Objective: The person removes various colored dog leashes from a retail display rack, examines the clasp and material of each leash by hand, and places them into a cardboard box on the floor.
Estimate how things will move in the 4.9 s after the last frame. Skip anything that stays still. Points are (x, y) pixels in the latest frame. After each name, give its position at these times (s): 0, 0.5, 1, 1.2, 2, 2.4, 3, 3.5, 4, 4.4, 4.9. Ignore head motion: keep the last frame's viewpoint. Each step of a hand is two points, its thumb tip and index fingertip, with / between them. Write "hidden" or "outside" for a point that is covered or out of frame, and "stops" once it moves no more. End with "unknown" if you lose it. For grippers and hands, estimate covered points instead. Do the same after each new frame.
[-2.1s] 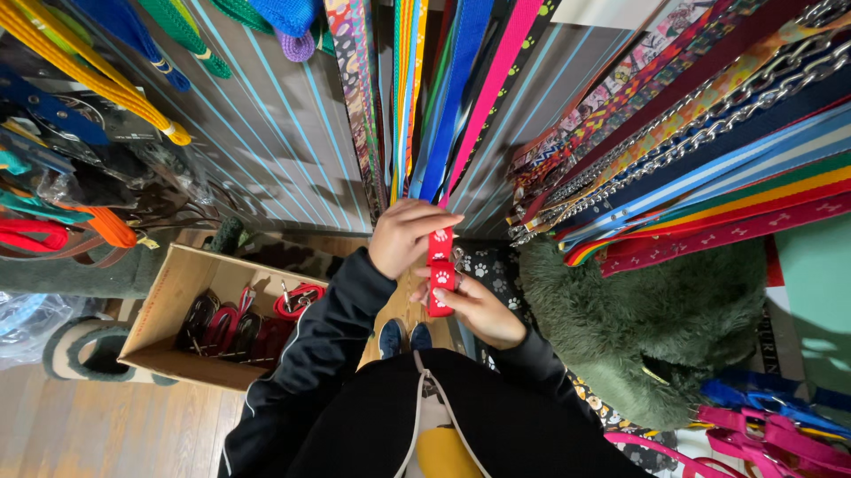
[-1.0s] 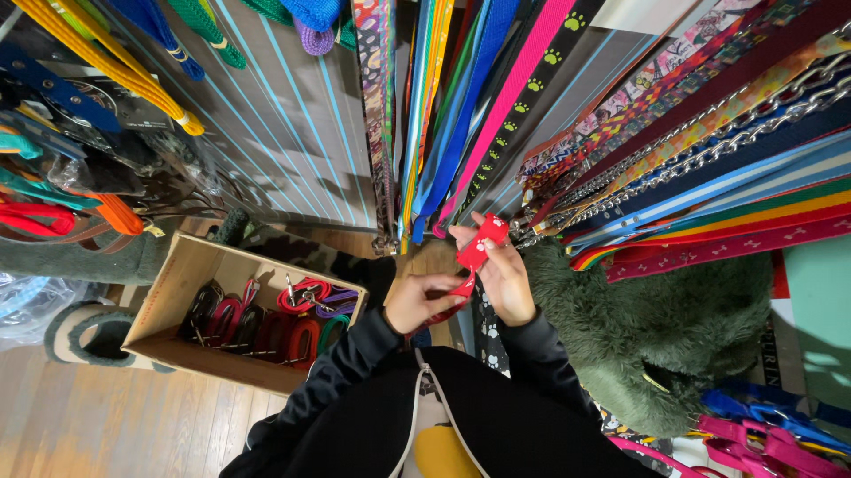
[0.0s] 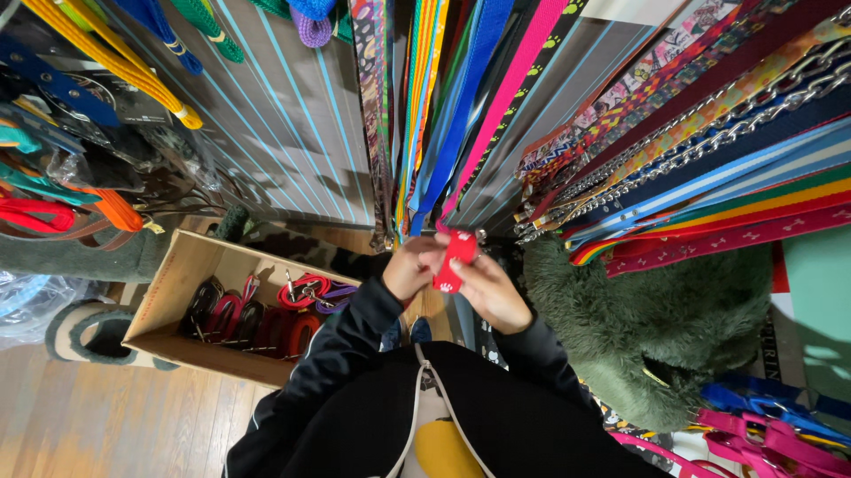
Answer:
red leash with white paw prints: (455, 262) (443, 274) (458, 249) (475, 243) (477, 248) (462, 256) (444, 268) (441, 277) (454, 266) (467, 248) (462, 243)
left hand: (454, 264)/(449, 265) (449, 220)/(468, 213) (444, 267)/(446, 250) (444, 276)/(444, 272) (465, 288)/(460, 282) (446, 261)/(446, 262) (449, 227)/(460, 220) (444, 254)/(443, 242) (445, 255)/(458, 236) (435, 267)/(456, 246) (453, 270)/(462, 255)
right hand: (452, 262)/(443, 238) (430, 285)/(416, 267) (452, 263)/(454, 253) (509, 234)/(471, 213) (485, 239)/(477, 211) (463, 253)/(447, 230) (437, 291)/(422, 264) (435, 296)/(422, 284) (444, 272)/(446, 267) (462, 254)/(463, 241) (464, 247)/(459, 227)

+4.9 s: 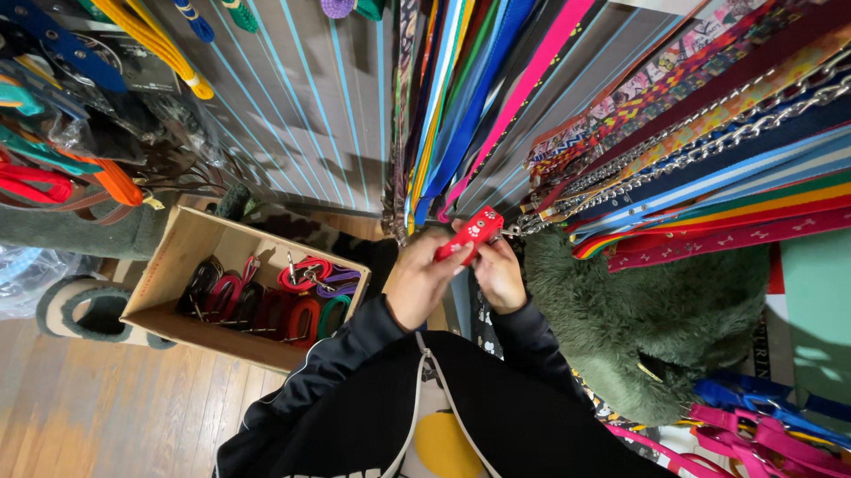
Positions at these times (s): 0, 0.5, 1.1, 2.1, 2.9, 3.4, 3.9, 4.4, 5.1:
red leash with white paw prints: (472, 235) (452, 244) (394, 246) (266, 298) (232, 282) (225, 283) (224, 275) (239, 277) (253, 272)
left hand: (462, 262)/(473, 247) (450, 277)/(431, 240) (395, 285)/(388, 267) (325, 316)/(278, 285) (333, 325)/(312, 313) stops
right hand: (473, 240)/(468, 219) (477, 226)/(448, 212) (396, 249)/(381, 222) (297, 314)/(288, 277) (269, 274)/(248, 269) (235, 270)/(244, 270) (238, 263)/(243, 261) (256, 266)/(260, 264) (276, 264)/(281, 263)

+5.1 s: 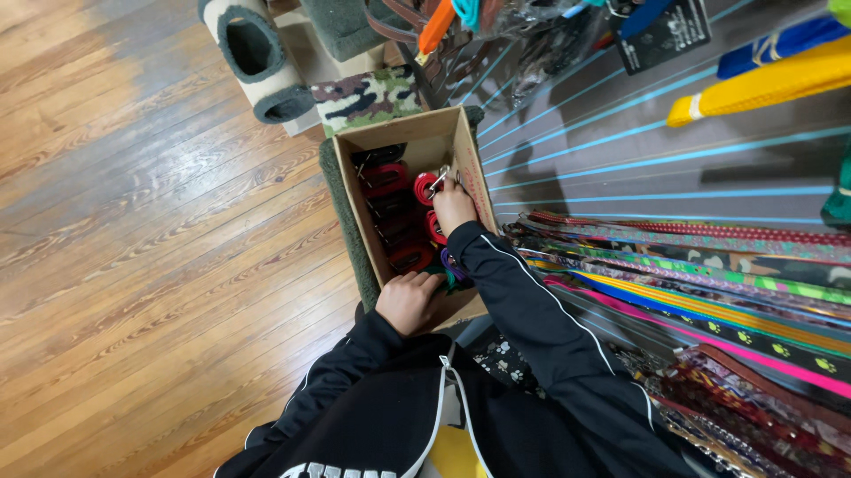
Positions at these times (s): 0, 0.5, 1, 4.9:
red leash with white paw prints: (429, 187) (435, 193) (453, 202) (453, 202)
right hand: (443, 195)/(445, 198) (439, 226)/(447, 200) (485, 311)/(483, 289) outside

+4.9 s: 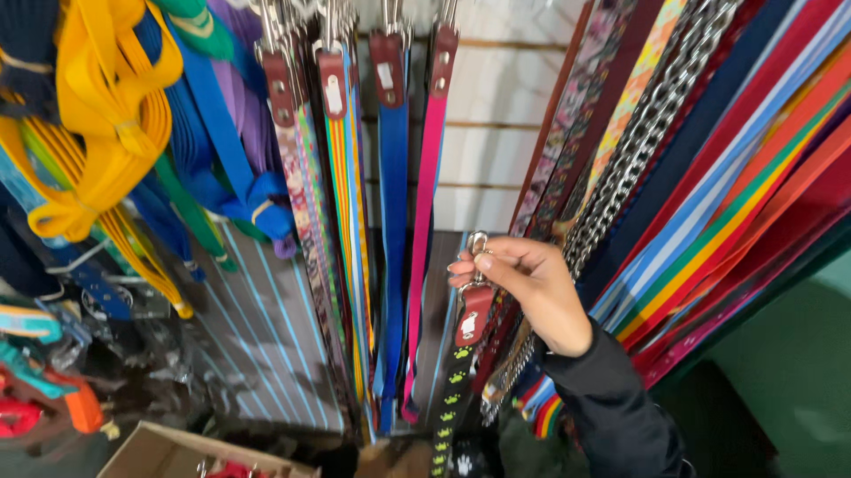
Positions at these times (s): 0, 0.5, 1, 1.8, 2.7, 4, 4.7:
black and green paw-print leash: (455, 378) (411, 404) (410, 411) (410, 445) (424, 428) (402, 444) (412, 438)
right hand: (475, 257)/(459, 253) (409, 352)/(401, 346) (418, 373)/(388, 377) (403, 453)/(385, 450) (428, 433)/(415, 416) (394, 428)/(386, 408) (411, 454)/(393, 438)

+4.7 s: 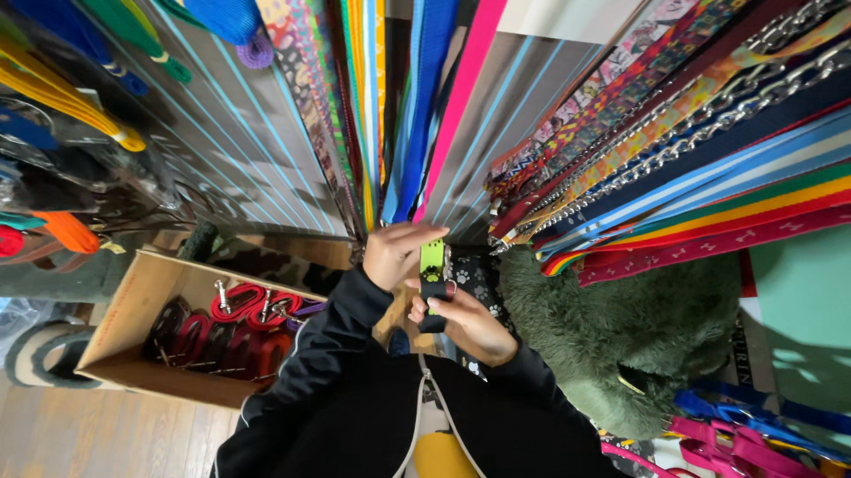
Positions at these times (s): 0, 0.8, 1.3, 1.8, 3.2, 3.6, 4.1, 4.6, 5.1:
black and green paw-print leash: (432, 283) (454, 275) (439, 275) (419, 307) (427, 277) (427, 278) (404, 312) (395, 296) (358, 296)
left hand: (421, 234)/(445, 228) (422, 308)/(425, 300) (444, 324)/(438, 297) (426, 277)/(425, 285) (429, 325)/(407, 301) (435, 326)/(419, 306) (397, 281)/(398, 272) (384, 272)/(400, 252) (365, 322)/(356, 284)
right hand: (432, 301)/(411, 282) (457, 267)/(445, 242) (432, 273)/(428, 239) (416, 309)/(398, 282) (427, 273)/(420, 250) (427, 272)/(418, 242) (403, 317)/(384, 288) (398, 314)/(386, 296) (369, 295)/(365, 297)

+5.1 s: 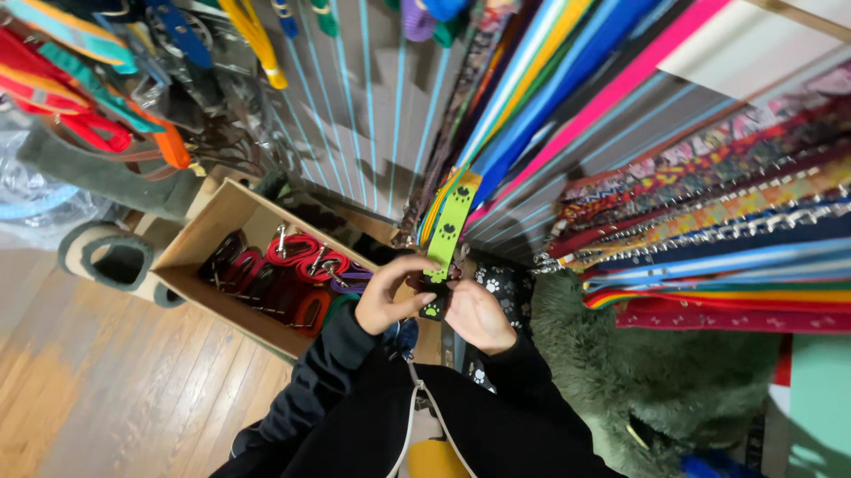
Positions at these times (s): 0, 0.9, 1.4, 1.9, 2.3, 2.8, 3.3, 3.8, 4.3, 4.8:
black and green paw-print leash: (437, 272) (307, 293) (267, 280) (248, 301) (247, 299) (235, 249) (240, 230) (252, 226) stops
left hand: (438, 299)/(440, 261) (322, 309)/(325, 305) (296, 318)/(280, 307) (274, 314)/(248, 289) (284, 306)/(248, 284) (310, 306)/(294, 295) (308, 307)/(293, 300) (306, 306)/(294, 302) (301, 303)/(295, 304) (301, 301)/(295, 301)
right hand: (445, 274)/(443, 276) (316, 272)/(313, 252) (259, 294)/(257, 262) (259, 300)/(257, 292) (262, 313)/(264, 285) (261, 259)/(249, 243) (262, 243)/(246, 234) (269, 237)/(268, 236) (280, 254)/(271, 239) (357, 266)/(344, 261)

